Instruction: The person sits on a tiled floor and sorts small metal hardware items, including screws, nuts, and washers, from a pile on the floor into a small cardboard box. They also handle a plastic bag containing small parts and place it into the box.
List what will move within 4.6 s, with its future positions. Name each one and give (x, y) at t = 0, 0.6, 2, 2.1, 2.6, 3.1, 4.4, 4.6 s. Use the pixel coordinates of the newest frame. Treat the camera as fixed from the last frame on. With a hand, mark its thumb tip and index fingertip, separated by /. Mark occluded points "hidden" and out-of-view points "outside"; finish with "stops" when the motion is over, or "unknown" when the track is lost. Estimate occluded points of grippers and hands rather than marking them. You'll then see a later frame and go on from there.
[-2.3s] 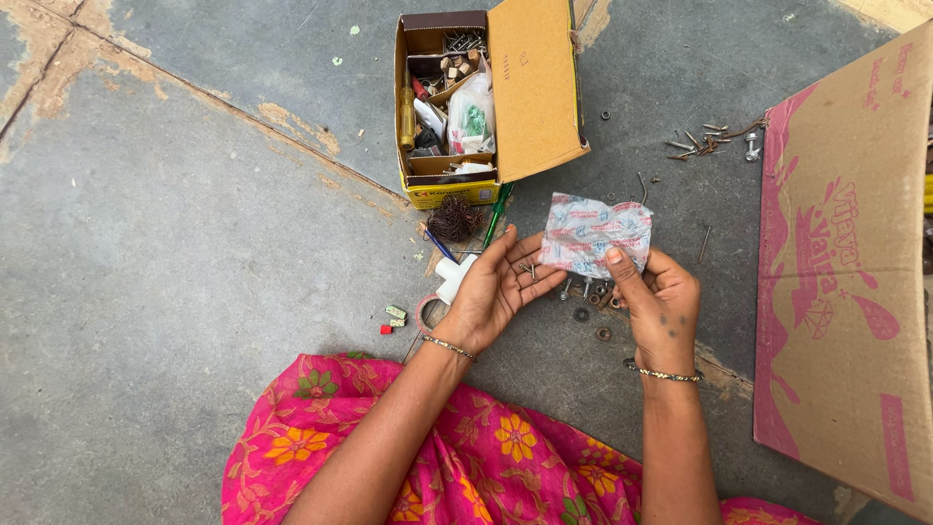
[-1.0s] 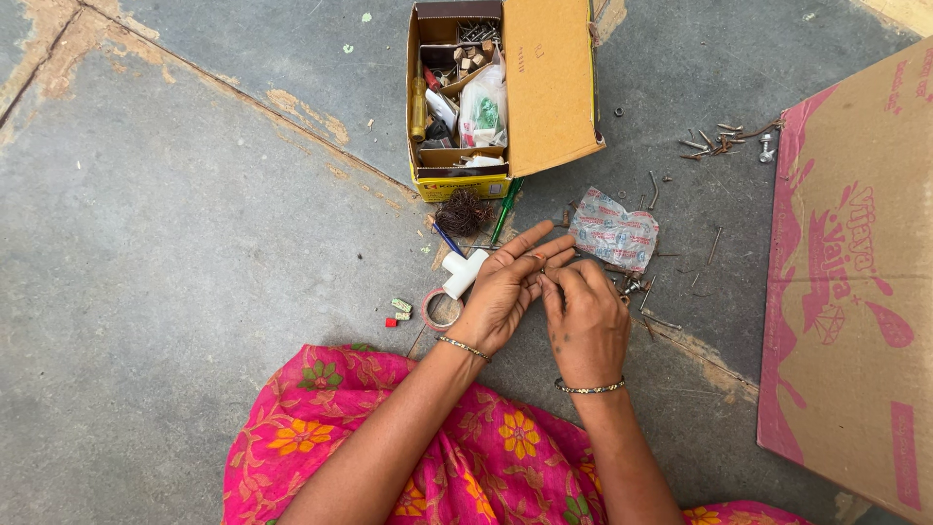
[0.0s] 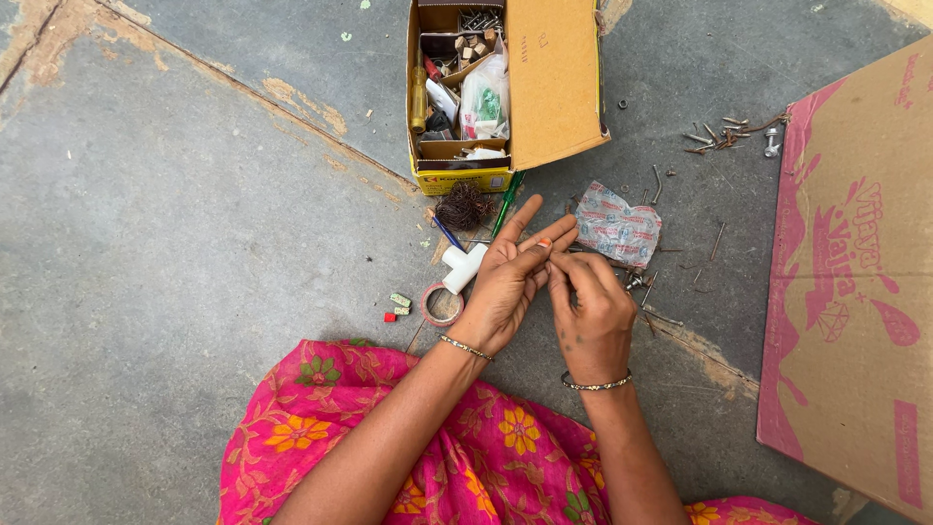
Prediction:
left hand: (546, 242)/(539, 199) (543, 247)/(540, 205) (569, 249)/(575, 252) (571, 247)/(575, 250) (571, 245)/(575, 246) stops
right hand: (552, 267)/(555, 252) (547, 268)/(550, 253) (596, 259)/(591, 243) (596, 258)/(593, 241) (597, 253)/(596, 238) (595, 254)/(595, 239) (585, 250)/(586, 240) (589, 247)/(590, 238)

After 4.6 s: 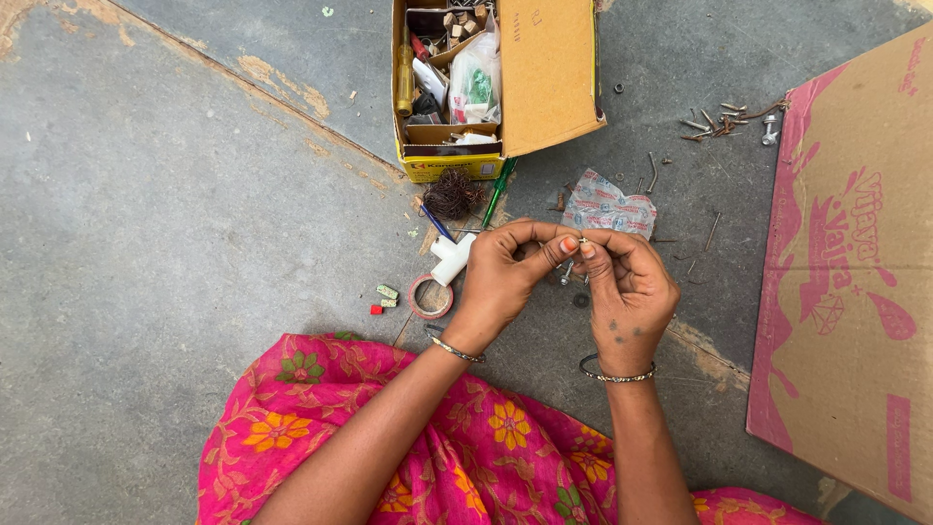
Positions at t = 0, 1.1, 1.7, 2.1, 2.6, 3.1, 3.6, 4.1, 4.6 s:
left hand: (572, 244)/(571, 236) (555, 223)/(578, 237) (568, 233)/(571, 254) (573, 247)/(575, 243) (570, 241)/(575, 234) (569, 241)/(572, 239) (563, 251)/(571, 232) (560, 235)/(559, 254) (559, 261)/(570, 240)
right hand: (587, 242)/(588, 233) (593, 241)/(598, 234) (581, 249)/(585, 239) (586, 247)/(592, 240) (582, 245)/(592, 228) (583, 248)/(604, 219) (578, 250)/(583, 245) (575, 245)/(583, 234) (589, 248)/(579, 256)

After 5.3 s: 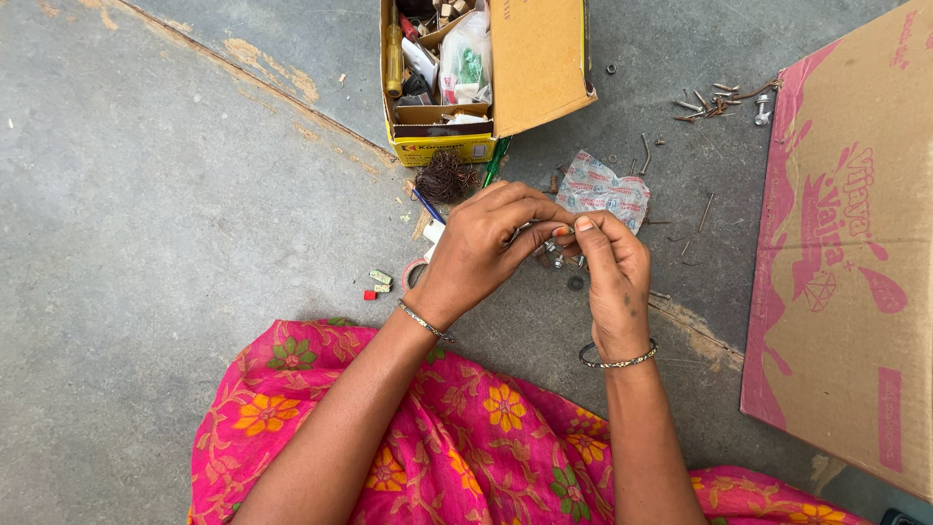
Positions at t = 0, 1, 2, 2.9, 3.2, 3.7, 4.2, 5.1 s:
small brass screw: hidden (571, 220) (570, 217) (570, 217) (573, 217) (591, 214) stops
left hand: (560, 233)/(562, 215) (559, 221)/(559, 205) (561, 218)/(560, 201) (562, 218)/(562, 202) (562, 217)/(566, 204) (535, 196)/(574, 215) (490, 170)/(567, 215) (485, 170)/(571, 228)
right hand: (587, 217)/(564, 225) (656, 222)/(593, 210) (641, 256)/(592, 200) (618, 238)/(569, 217) (571, 230)/(576, 223) (592, 222)/(599, 220) stops

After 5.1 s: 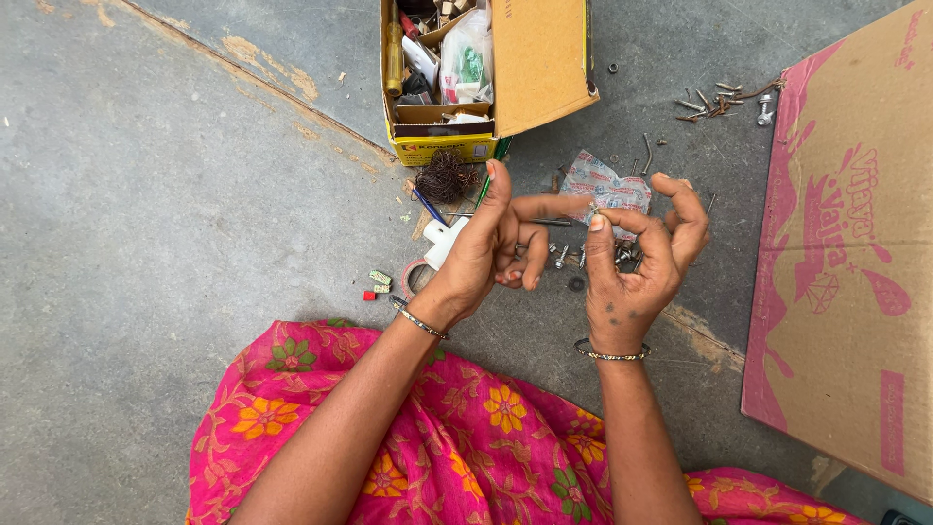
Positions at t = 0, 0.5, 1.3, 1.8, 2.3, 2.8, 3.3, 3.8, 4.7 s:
small printed plastic bag: (604, 191) (604, 191) (604, 191) (604, 191) (604, 191) (604, 191) (604, 191) (603, 162) (617, 174)
bunch of small screws: hidden hidden hidden (524, 227) (509, 228) (501, 224) (494, 220) (488, 216) hidden
small brass screw: (596, 210) (595, 210) (593, 210) (530, 227) hidden hidden hidden hidden hidden
left hand: (483, 168)/(570, 226) (487, 169)/(562, 208) (490, 163)/(555, 237) (453, 150)/(536, 160) (466, 144)/(521, 144) (311, 92)/(415, 74) (510, 171)/(558, 181) (479, 175)/(519, 181) (523, 180)/(534, 189)
right hand: (594, 218)/(600, 217) (591, 221)/(597, 221) (587, 222)/(594, 223) (537, 235)/(543, 226) (516, 236)/(520, 227) (471, 176)/(475, 163) (561, 218)/(565, 200) (610, 186)/(616, 167) (647, 174)/(638, 160)

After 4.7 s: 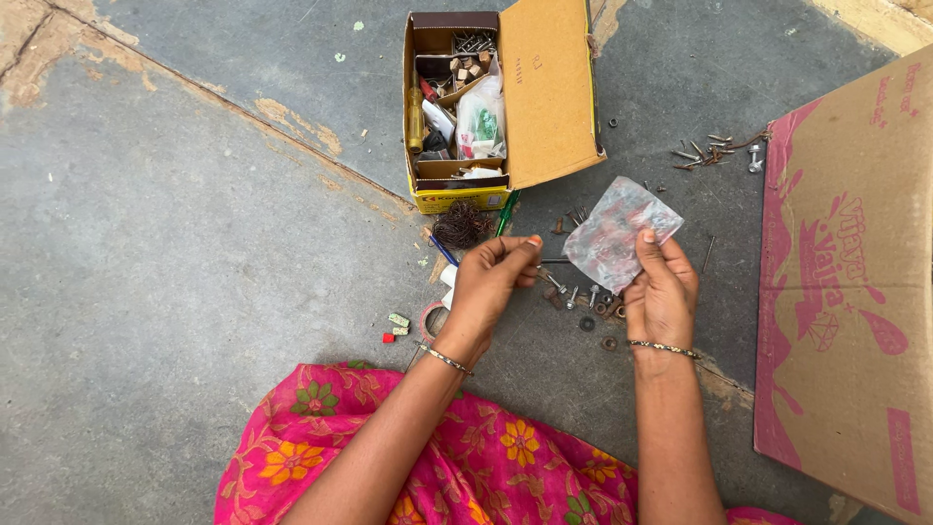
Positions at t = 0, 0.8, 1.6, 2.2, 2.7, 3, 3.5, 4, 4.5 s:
small printed plastic bag: (620, 233) (390, 146) stops
left hand: (534, 239)/(544, 246) (458, 251)/(480, 134) (311, 171)/(351, 116) (320, 168)/(368, 124) (333, 167)/(370, 125) (336, 167)/(373, 127) (324, 167)/(367, 124) (320, 169)/(365, 126) (331, 166)/(371, 126)
right hand: (647, 233)/(637, 219) (519, 205)/(490, 180) (487, 30)/(484, 4) (450, 70)/(438, 66) (449, 42)/(435, 38) (444, 45)/(431, 45) (436, 64)/(426, 57) (433, 31)/(419, 30) (437, 36)/(416, 33)

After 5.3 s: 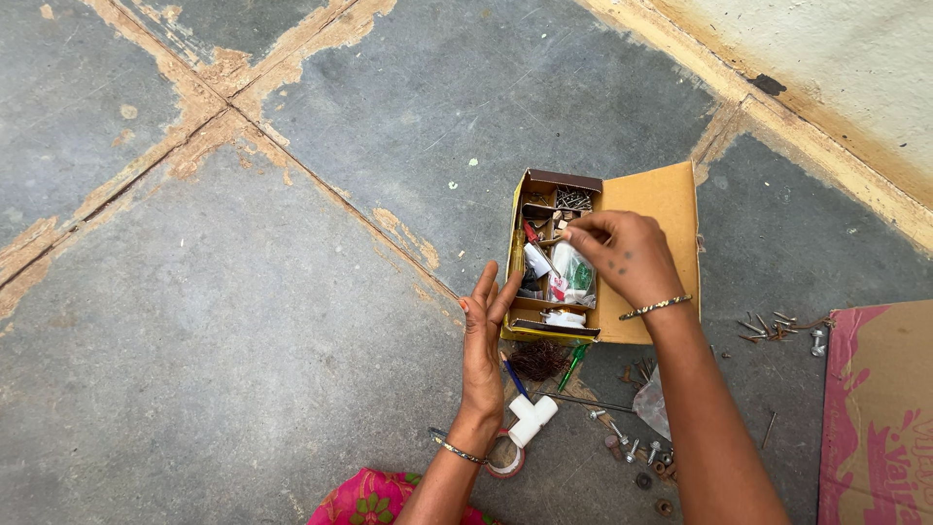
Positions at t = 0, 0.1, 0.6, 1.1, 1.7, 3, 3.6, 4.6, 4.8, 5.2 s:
red-handled screwdriver: (534, 238) (534, 238) (543, 232) (536, 243) (532, 248) (534, 239) (552, 224) (559, 244) stops
right hand: (568, 238)/(575, 230) (546, 264)/(563, 252) (577, 217)/(590, 225) (537, 271)/(553, 274) (674, 281)/(686, 260) (549, 263)/(555, 265) (559, 252)/(570, 246) (541, 266)/(552, 265) (533, 269)/(549, 265) (534, 270)/(547, 270)

